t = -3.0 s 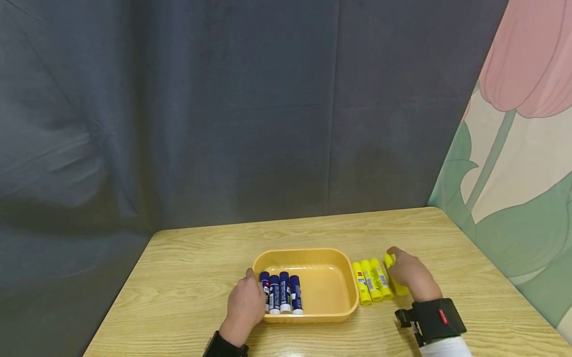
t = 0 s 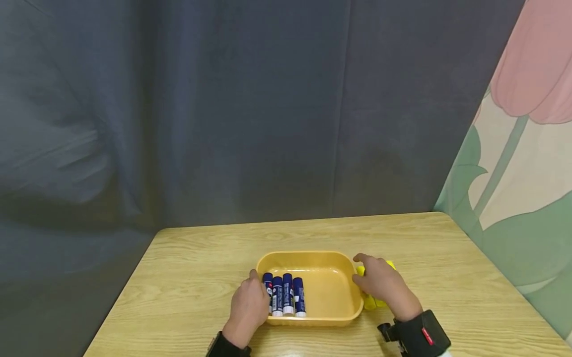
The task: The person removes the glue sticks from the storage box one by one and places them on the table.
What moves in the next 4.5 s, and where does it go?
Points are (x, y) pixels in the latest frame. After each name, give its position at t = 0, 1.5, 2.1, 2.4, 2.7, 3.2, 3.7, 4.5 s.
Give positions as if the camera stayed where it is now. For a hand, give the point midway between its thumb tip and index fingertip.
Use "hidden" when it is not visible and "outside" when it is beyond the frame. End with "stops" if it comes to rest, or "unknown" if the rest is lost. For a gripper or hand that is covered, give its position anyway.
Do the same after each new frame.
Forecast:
blue glue stick with white base: (299, 297) (299, 297) (299, 297) (301, 305) (302, 304) (301, 303) (303, 296) (303, 276)
left hand: (265, 278) (309, 294) (309, 293) (311, 289) (314, 284) (317, 278) (318, 271) (320, 262)

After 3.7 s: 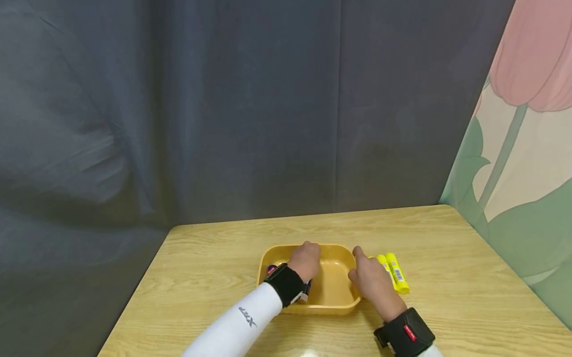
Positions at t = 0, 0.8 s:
blue glue stick with white base: (307, 288) (306, 268)

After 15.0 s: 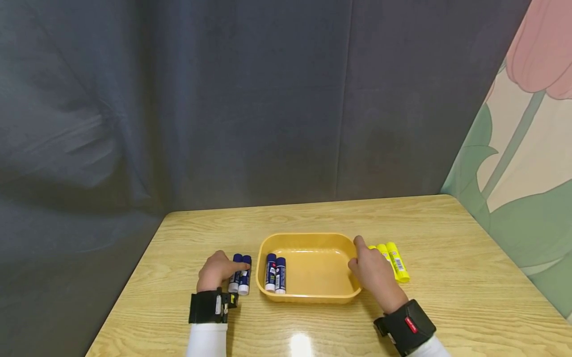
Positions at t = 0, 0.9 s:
left hand: (245, 269) (258, 250)

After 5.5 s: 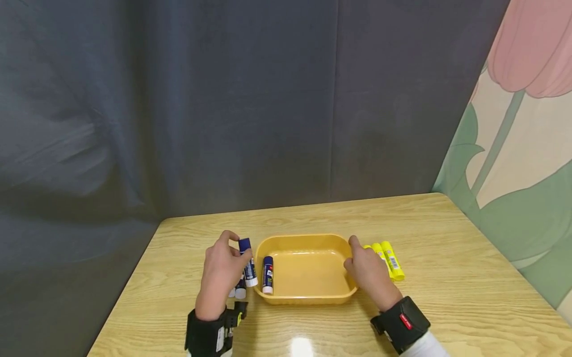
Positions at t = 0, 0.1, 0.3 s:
blue glue stick with white base: hidden (240, 262) (225, 263)

